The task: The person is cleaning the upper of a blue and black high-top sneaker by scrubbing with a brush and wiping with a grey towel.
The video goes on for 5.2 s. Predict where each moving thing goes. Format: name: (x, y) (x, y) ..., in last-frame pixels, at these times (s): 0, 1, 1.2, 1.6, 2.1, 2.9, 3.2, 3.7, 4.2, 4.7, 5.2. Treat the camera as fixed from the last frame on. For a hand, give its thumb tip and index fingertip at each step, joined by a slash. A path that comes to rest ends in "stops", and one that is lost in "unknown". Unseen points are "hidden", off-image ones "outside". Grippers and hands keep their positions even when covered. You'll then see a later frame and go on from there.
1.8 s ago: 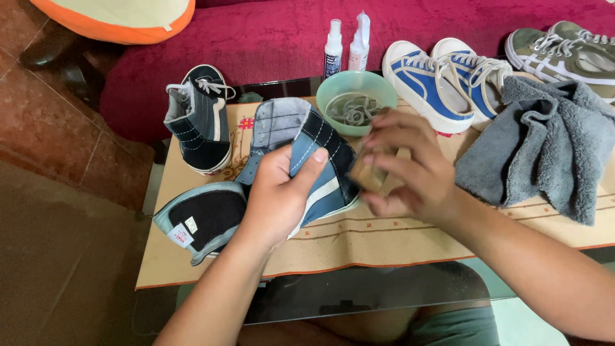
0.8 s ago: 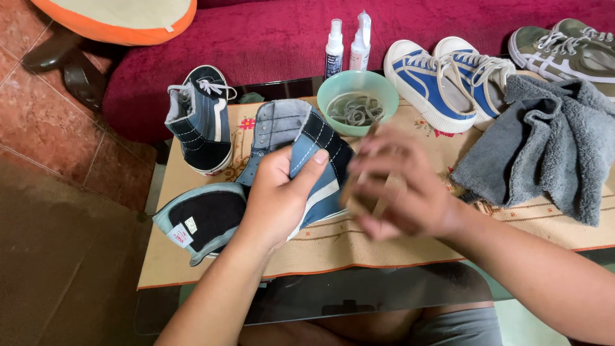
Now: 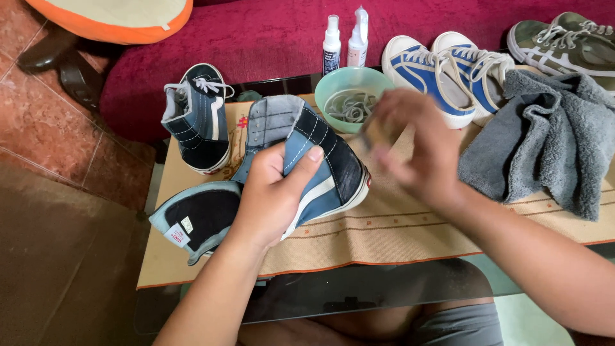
wooden block brush with pale grey bristles: (379, 135) (374, 154) (367, 155) (365, 156) (368, 159) (366, 153) (372, 175) (368, 172) (363, 162) (358, 194) (358, 188)
left hand: (318, 151)/(308, 174) (314, 153)/(311, 170) (314, 151)/(315, 164) (314, 151)/(306, 173) (315, 152)/(303, 176) (320, 148)/(315, 174) (318, 155)/(311, 182) (318, 153)/(311, 180) (318, 154)/(305, 178) (322, 157)/(320, 175) (332, 163)/(326, 179)
right hand: (378, 135)/(386, 125) (402, 178)/(366, 126) (391, 184)/(359, 123) (384, 184)/(356, 131) (384, 186)/(353, 135) (397, 183)/(354, 133) (388, 204)/(352, 151) (373, 210)/(350, 158) (364, 191)/(349, 138) (348, 237)/(333, 186) (357, 239)/(330, 182)

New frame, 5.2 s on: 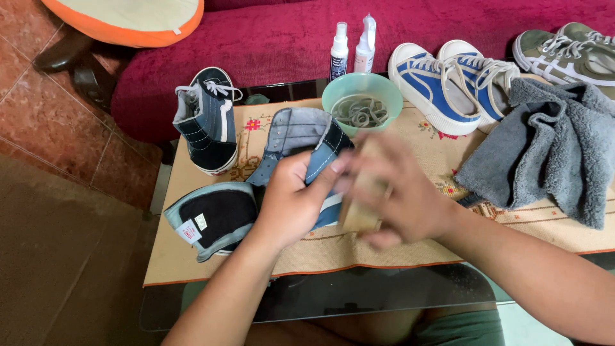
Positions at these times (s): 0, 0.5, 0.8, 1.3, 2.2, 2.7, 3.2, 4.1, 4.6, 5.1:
wooden block brush with pale grey bristles: (365, 190) (366, 184) (364, 188) (350, 215) (367, 152) (371, 157) (368, 171) (366, 166) (366, 187) (366, 148)
left hand: (340, 165)/(334, 180) (340, 164)/(331, 183) (340, 163)/(334, 182) (338, 163)/(327, 183) (338, 162)/(319, 186) (334, 161)/(325, 190) (333, 158)/(325, 188) (326, 153)/(322, 178) (320, 151)/(313, 177) (326, 150)/(321, 174)
right hand: (363, 240)/(339, 183) (358, 219)/(352, 159) (359, 238)/(347, 177) (347, 256)/(334, 202) (381, 174)/(366, 129) (374, 188)/(371, 131) (377, 210)/(365, 146) (366, 202)/(363, 145) (353, 226)/(353, 169) (377, 145)/(344, 145)

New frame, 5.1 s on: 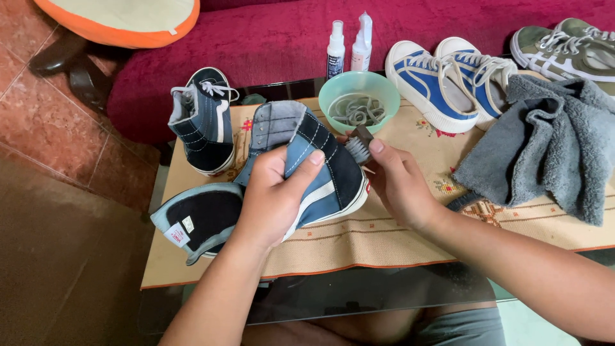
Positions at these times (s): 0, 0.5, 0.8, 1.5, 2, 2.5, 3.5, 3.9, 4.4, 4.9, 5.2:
wooden block brush with pale grey bristles: (361, 146) (352, 200) (362, 150) (358, 176) (351, 185) (354, 158) (341, 176) (348, 165) (350, 166) (337, 191) (342, 180)
left hand: (321, 149)/(316, 174) (317, 149)/(311, 175) (314, 149)/(309, 172) (318, 153)/(309, 176) (320, 153)/(314, 174) (317, 151)/(314, 167) (318, 156)/(326, 162) (324, 159)/(332, 165) stops
right hand: (373, 142)/(340, 144) (345, 245)/(333, 208) (374, 158)/(355, 124) (354, 219)/(347, 163) (347, 227)/(329, 185) (347, 192)/(353, 120) (332, 211)/(331, 147) (334, 198)/(339, 138) (333, 205)/(336, 145) (329, 222)/(326, 169) (330, 210)/(330, 156)

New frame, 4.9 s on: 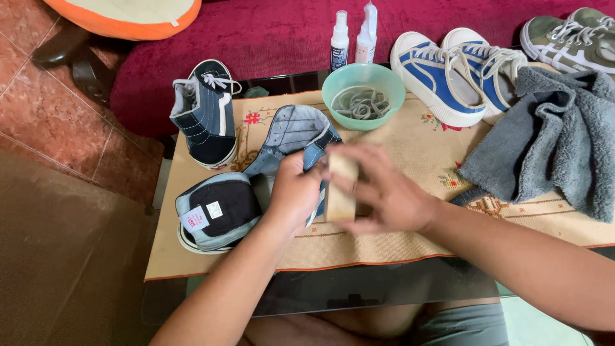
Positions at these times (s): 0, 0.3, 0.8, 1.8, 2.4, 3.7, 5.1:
wooden block brush with pale grey bristles: (341, 186) (346, 175) (369, 138) (352, 170) (353, 179) (361, 172) (353, 200)
left hand: (331, 153)/(338, 164) (330, 153)/(336, 163) (330, 154)/(336, 165) (326, 153)/(332, 163) (323, 149)/(327, 158) stops
right hand: (333, 217)/(329, 164) (333, 205)/(334, 151) (344, 169)/(361, 115) (337, 206)/(342, 150) (339, 214)/(340, 161) (344, 202)/(350, 153) (347, 229)/(338, 176)

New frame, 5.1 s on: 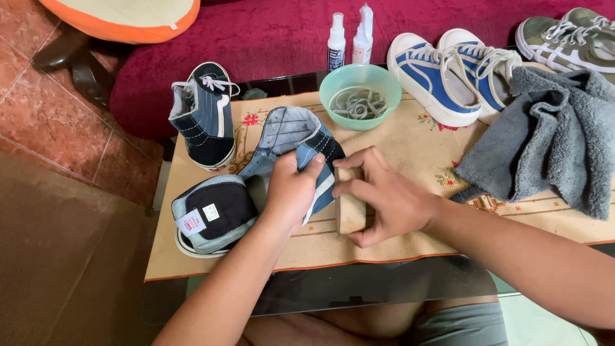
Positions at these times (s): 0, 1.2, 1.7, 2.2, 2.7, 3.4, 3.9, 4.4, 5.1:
wooden block brush with pale grey bristles: (350, 199) (440, 140) stops
grey towel: (544, 138) (552, 144) (572, 118) (575, 92) (383, 179) (385, 181) (391, 175) (390, 173) (390, 179)
left hand: (322, 152)/(326, 161) (329, 156)/(335, 152) (329, 152)/(334, 152) (322, 145)/(327, 153) (324, 149)/(329, 154) (333, 155)/(346, 157) (329, 156)/(340, 161) (330, 153)/(335, 168) (330, 157)/(338, 167)
right hand: (345, 228)/(336, 175) (483, 96)/(516, 82) (605, 74)/outside outside (354, 180)/(345, 149) (343, 174)/(343, 162) (360, 159)/(353, 147) (352, 190)/(368, 122) (346, 184)/(346, 171)

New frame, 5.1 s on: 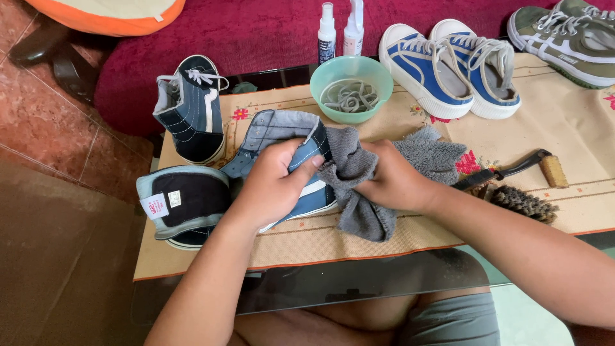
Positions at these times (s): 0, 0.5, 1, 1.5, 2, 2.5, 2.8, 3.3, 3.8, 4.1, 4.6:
grey towel: (375, 175) (378, 157) (558, 30) (479, 99) stops
wooden brush with dark bristles: (521, 204) (521, 204) (521, 204) (506, 202) (579, 106) (561, 115) (548, 121) stops
left hand: (316, 154)/(324, 163) (307, 148)/(311, 160) (318, 157)/(321, 160) (322, 162)/(320, 167) (324, 164)/(324, 165) (349, 189)/(313, 156) (334, 181)/(326, 155) (320, 170)/(331, 156) (323, 169)/(332, 154) (322, 170)/(331, 156) (319, 180)/(309, 158)
right hand: (333, 180)/(333, 167) (363, 157)/(372, 142) outside (498, 222)/(492, 177) (554, 113)/(600, 88) (460, 124)/(464, 118) (360, 156)/(351, 148) (332, 178)/(338, 166) (332, 175)/(339, 169) (336, 185)/(338, 172) (345, 190)/(342, 174)

